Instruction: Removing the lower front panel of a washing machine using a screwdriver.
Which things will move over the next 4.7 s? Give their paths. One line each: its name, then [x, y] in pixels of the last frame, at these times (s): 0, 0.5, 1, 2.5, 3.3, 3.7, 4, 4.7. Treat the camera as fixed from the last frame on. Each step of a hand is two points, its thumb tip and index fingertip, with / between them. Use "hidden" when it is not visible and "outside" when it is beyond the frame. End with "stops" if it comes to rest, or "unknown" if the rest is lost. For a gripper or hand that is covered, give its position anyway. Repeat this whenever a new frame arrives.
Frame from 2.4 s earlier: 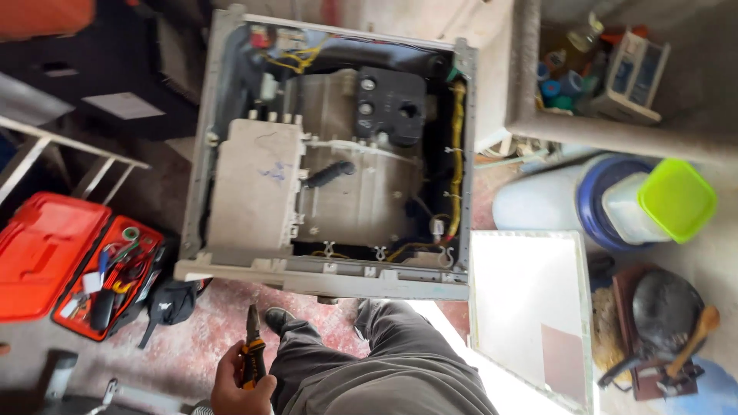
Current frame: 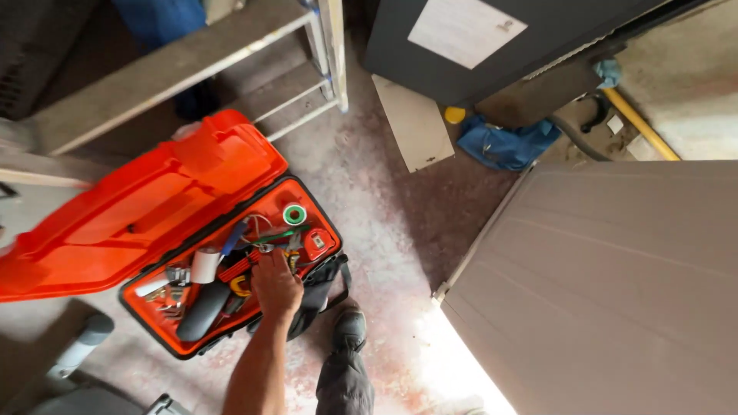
yellow and black pliers: [288, 258] [280, 270] stops
left hand: [292, 278]/[276, 250] [312, 305]/[295, 273] outside outside outside outside outside outside

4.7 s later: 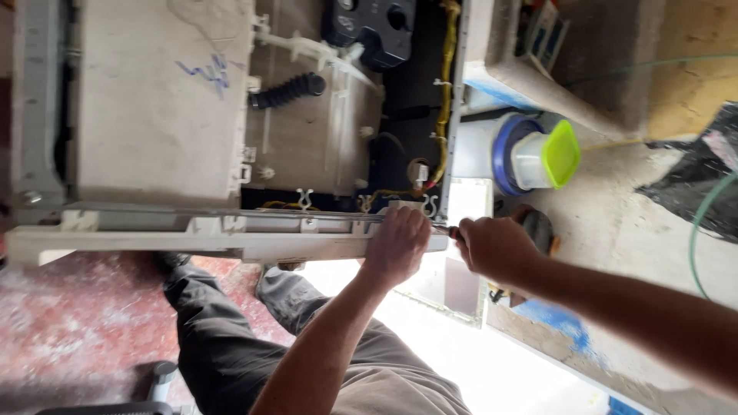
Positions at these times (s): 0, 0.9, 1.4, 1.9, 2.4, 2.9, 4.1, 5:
left hand: [417, 239]/[420, 228] [421, 254]/[423, 228] [416, 225]/[425, 223] stops
right hand: [458, 238]/[461, 241] [464, 231]/[475, 229] [463, 235]/[469, 234] [460, 241]/[464, 228] [464, 236]/[468, 234] [457, 234]/[468, 236] [462, 238]/[459, 227] [466, 231]/[470, 224]

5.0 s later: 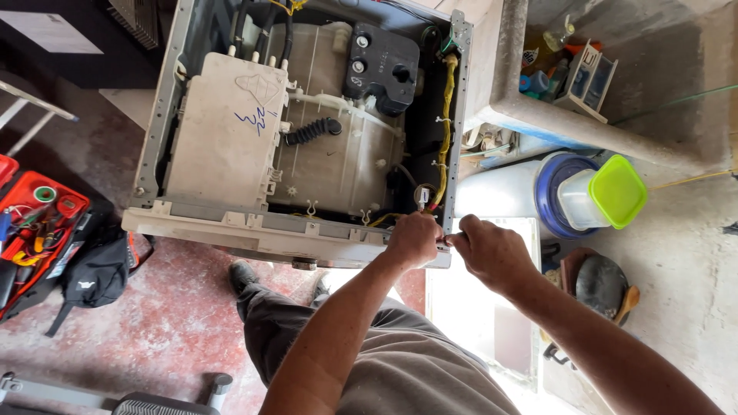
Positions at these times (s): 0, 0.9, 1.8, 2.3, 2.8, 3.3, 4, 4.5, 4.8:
black and red screwdriver: [451, 240] [382, 225] [320, 219] [310, 221] stops
left hand: [431, 244]/[436, 243] [319, 228]/[327, 224] [298, 228]/[317, 228] [306, 234]/[323, 231] [306, 234]/[322, 231] stops
right hand: [456, 238]/[462, 233] [391, 232]/[396, 214] [325, 227]/[330, 213] [311, 219]/[330, 232] [306, 218]/[323, 226] [305, 224]/[310, 220] [306, 220]/[323, 219] [303, 228]/[318, 214] [309, 228]/[323, 213]

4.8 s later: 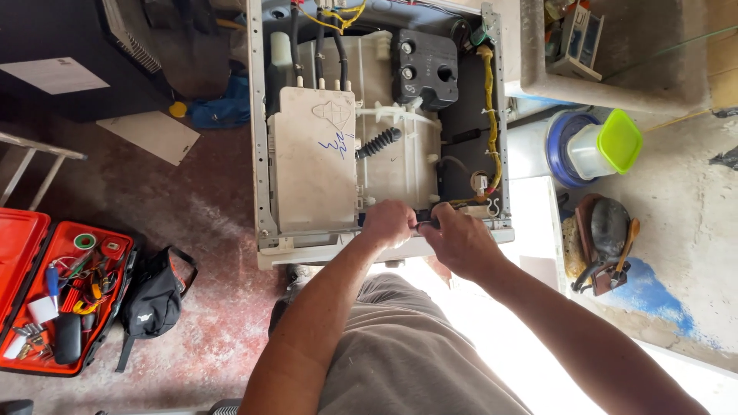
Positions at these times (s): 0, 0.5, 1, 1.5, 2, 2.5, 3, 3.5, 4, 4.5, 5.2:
black and red screwdriver: [423, 225] [425, 229] [425, 227] [426, 228] [424, 226] [425, 227] [479, 220] [559, 244] [520, 276] [515, 275] [509, 275]
left hand: [409, 233]/[413, 231] [403, 230]/[408, 232] [403, 232]/[408, 232] [399, 227]/[406, 230] [400, 229]/[409, 232] [406, 229]/[410, 230] [415, 226]/[405, 222] [333, 253]/[341, 249] [255, 244]/[242, 261] [264, 242]/[265, 263] [256, 250]/[259, 267]
right hand: [427, 236]/[434, 220] [431, 235]/[431, 226] [431, 235]/[431, 224] [432, 230]/[433, 223] [427, 236]/[431, 218] [433, 234]/[427, 222] [491, 221]/[496, 208] [573, 237]/[578, 239] [500, 223]/[502, 225] [502, 226]/[502, 231] [501, 228]/[499, 234]

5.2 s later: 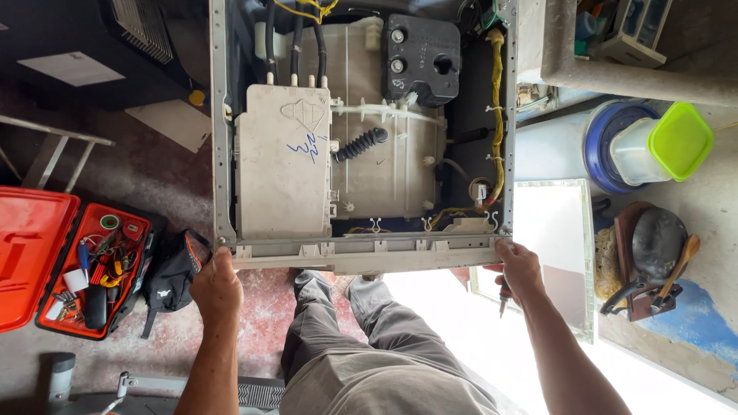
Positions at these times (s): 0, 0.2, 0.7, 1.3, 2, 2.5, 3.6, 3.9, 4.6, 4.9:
black and red screwdriver: [504, 296] [506, 297] [504, 297] hidden hidden hidden hidden hidden hidden [532, 294]
left hand: [224, 252]/[233, 267] [225, 254]/[235, 270] [225, 251]/[234, 269] [243, 249]/[223, 250] [354, 259]/[355, 256] [356, 262]/[358, 254] [345, 254]/[355, 246] [352, 259]/[348, 251] [349, 270]/[346, 250] [225, 269]/[209, 284]
right hand: [500, 243]/[500, 249] [501, 242]/[500, 249] [502, 242]/[500, 248] [490, 254]/[510, 237] [446, 259]/[457, 252] [451, 261]/[458, 249] [478, 255]/[478, 245] [468, 257]/[476, 247] [484, 259]/[490, 242] [522, 236]/[512, 249]

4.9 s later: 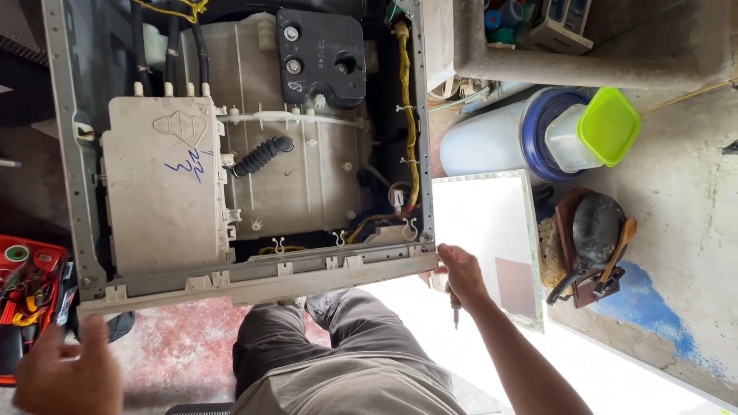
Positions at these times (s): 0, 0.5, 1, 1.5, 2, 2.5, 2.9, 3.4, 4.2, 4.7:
black and red screwdriver: [454, 304] [436, 295] [447, 301] [455, 304] [461, 305] [453, 304] [453, 304] [421, 275] [349, 208] [340, 213]
white plastic washing machine front panel: [265, 287] [275, 297] [285, 308] [302, 301] [302, 303] [295, 310] [288, 309] [272, 304] [250, 323] [250, 326]
left hand: [99, 315]/[80, 334] [98, 303]/[95, 311] [102, 342]/[109, 342] [103, 309]/[113, 331] [114, 301]/[104, 327] [190, 291]/[195, 316] [192, 300]/[199, 315] [190, 306]/[198, 315] [195, 321]/[186, 318] [195, 324]/[188, 324]
right hand: [441, 244]/[435, 257] [434, 253]/[426, 266] [434, 259]/[429, 268] [444, 271]/[440, 273] [445, 272]/[445, 280] [439, 269]/[442, 274] [437, 260]/[442, 264] [420, 258]/[428, 243] [357, 167]/[351, 181] [341, 174]/[339, 189]

